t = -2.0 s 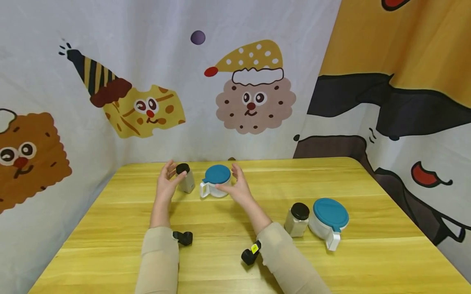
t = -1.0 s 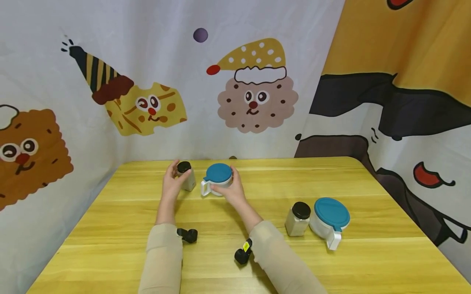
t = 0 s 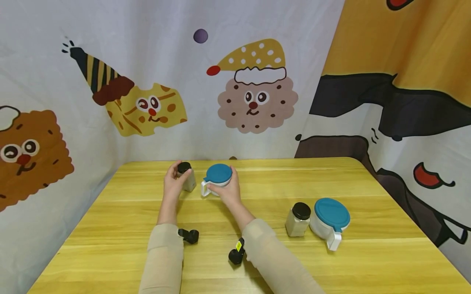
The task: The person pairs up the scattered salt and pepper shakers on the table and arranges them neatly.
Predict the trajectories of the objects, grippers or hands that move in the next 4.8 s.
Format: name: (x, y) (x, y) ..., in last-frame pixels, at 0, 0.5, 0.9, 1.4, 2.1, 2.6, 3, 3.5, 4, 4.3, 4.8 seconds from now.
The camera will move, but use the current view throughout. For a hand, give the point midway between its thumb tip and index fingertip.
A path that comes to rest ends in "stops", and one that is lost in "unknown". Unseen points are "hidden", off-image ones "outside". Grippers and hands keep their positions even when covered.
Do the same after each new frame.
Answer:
white seasoning pot with blue lid: (219, 180) (219, 180) (219, 180) (220, 181) (221, 181) (221, 182) (223, 182) (223, 183) (222, 184) (224, 184) (227, 185)
left hand: (186, 165) (186, 165) (187, 165) (187, 166) (186, 165) (186, 164) (186, 162) (187, 161) (189, 160) (191, 159) (195, 160)

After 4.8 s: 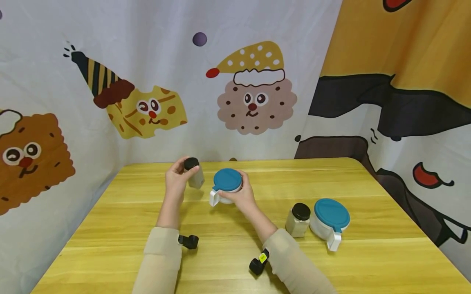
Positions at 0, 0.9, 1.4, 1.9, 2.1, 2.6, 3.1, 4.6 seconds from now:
glass shaker with black lid: (194, 173) (197, 178) (195, 182) (194, 185) (194, 186) (195, 188) (195, 193) (197, 205)
white seasoning pot with blue lid: (227, 186) (230, 188) (230, 191) (231, 194) (231, 195) (230, 198) (232, 202) (234, 212)
left hand: (195, 162) (197, 166) (196, 170) (196, 173) (195, 175) (196, 177) (197, 183) (199, 195)
right hand: (228, 181) (232, 184) (231, 187) (232, 190) (232, 191) (231, 195) (232, 198) (235, 208)

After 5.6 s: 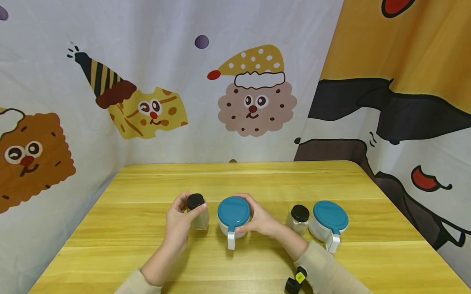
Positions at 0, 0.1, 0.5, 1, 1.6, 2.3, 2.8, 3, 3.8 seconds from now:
left hand: (200, 201) (201, 201) (202, 202) (202, 203) (202, 204) (203, 206) (204, 207) stops

